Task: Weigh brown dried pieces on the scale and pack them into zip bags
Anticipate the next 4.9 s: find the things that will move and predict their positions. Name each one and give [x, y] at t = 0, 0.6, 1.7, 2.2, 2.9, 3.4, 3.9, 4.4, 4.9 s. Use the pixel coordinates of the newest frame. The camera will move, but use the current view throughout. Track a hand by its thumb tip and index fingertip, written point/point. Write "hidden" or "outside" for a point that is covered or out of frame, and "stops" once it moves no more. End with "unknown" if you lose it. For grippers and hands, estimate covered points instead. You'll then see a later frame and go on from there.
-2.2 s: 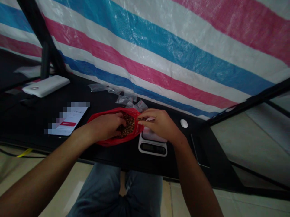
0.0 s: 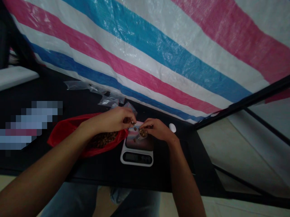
left hand: [132, 124]/[136, 125] [142, 130]/[146, 131] [143, 129]/[147, 132] [145, 131]/[148, 134] [145, 132]/[150, 133] [148, 129]/[152, 126] [148, 132]/[152, 126] [132, 133]/[134, 135] [134, 135]/[135, 139]
right hand: [144, 130]/[139, 130] [149, 131]/[148, 130] [149, 133]/[147, 132] [149, 125]/[147, 125] [149, 125]/[147, 123] [146, 137]/[146, 136] [149, 146]/[147, 144] [150, 133]/[148, 132] [152, 127]/[150, 129]

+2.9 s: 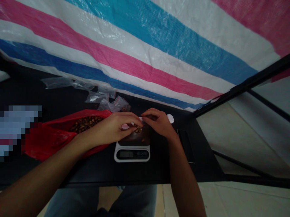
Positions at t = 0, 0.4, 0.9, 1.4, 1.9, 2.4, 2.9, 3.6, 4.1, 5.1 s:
left hand: [137, 127]/[142, 129] [139, 124]/[144, 121] [140, 127]/[144, 121] [124, 130]/[127, 132] [126, 131]/[128, 135] [137, 124]/[140, 127] [128, 122]/[133, 122] [128, 125]/[128, 129] [133, 122]/[135, 124] [133, 120]/[138, 120]
right hand: [142, 119]/[140, 117] [138, 134]/[138, 132] [142, 142]/[141, 140] [142, 128]/[140, 127] [144, 122]/[142, 124] [143, 120]/[141, 123] [145, 122]/[143, 124] [129, 139]/[129, 143] [129, 142]/[126, 142] [141, 132]/[139, 130]

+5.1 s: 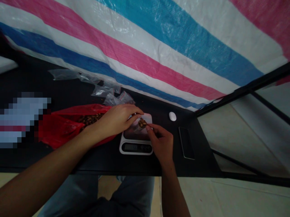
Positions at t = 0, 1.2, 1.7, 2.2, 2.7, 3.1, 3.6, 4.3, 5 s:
right hand: [147, 127]/[144, 125] [153, 122]/[150, 123] [143, 118]/[140, 119] [147, 116]/[146, 114] [146, 121]/[146, 119] [147, 121]/[146, 118] [145, 121]/[144, 118] [149, 106]/[147, 104] [144, 104]/[140, 101]

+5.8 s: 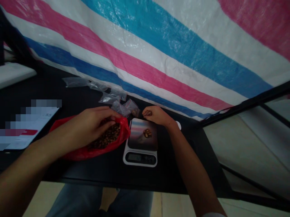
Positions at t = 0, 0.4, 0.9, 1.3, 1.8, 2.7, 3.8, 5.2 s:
small clear measuring scoop: [147, 133] [147, 133] [147, 133] [147, 133] [147, 133] [147, 130] [145, 122] hidden
small clear zip bag: [132, 108] [131, 107] [131, 106] [131, 105] [124, 89] [138, 129] [140, 124] [107, 89]
left hand: [116, 121]/[121, 119] [104, 116]/[111, 115] unknown
right hand: [146, 117]/[143, 116] [116, 125]/[112, 124] [160, 115]/[158, 113] [157, 122]/[155, 119] [151, 141]/[148, 128] [150, 136]/[148, 127] [149, 127]/[146, 115] [130, 115]/[126, 116]

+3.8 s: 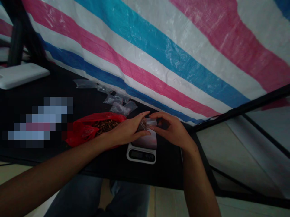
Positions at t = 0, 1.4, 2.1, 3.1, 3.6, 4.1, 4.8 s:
small clear measuring scoop: [149, 123] hidden [146, 134] stops
small clear zip bag: [143, 125] [119, 94] [139, 113] [142, 120] [142, 121] [143, 123] [142, 119]
left hand: [148, 132]/[149, 112] [120, 97]/[119, 82] [146, 118]/[145, 105] [145, 113]/[144, 116] [145, 112]/[143, 115] [147, 117]/[145, 119] [144, 112]/[143, 116]
right hand: [151, 127]/[150, 117] [134, 116]/[130, 118] [147, 116]/[146, 119] stops

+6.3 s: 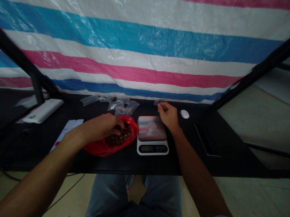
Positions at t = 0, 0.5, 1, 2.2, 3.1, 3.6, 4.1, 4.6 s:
left hand: [118, 132]/[123, 133] [132, 124]/[136, 127] [151, 124]/[153, 131] unknown
right hand: [158, 105]/[157, 108] [159, 104]/[157, 109] [159, 104]/[156, 107] [159, 127]/[157, 129] [156, 109]/[155, 113] [156, 108]/[157, 115] [157, 107]/[157, 113] [157, 106]/[159, 114]

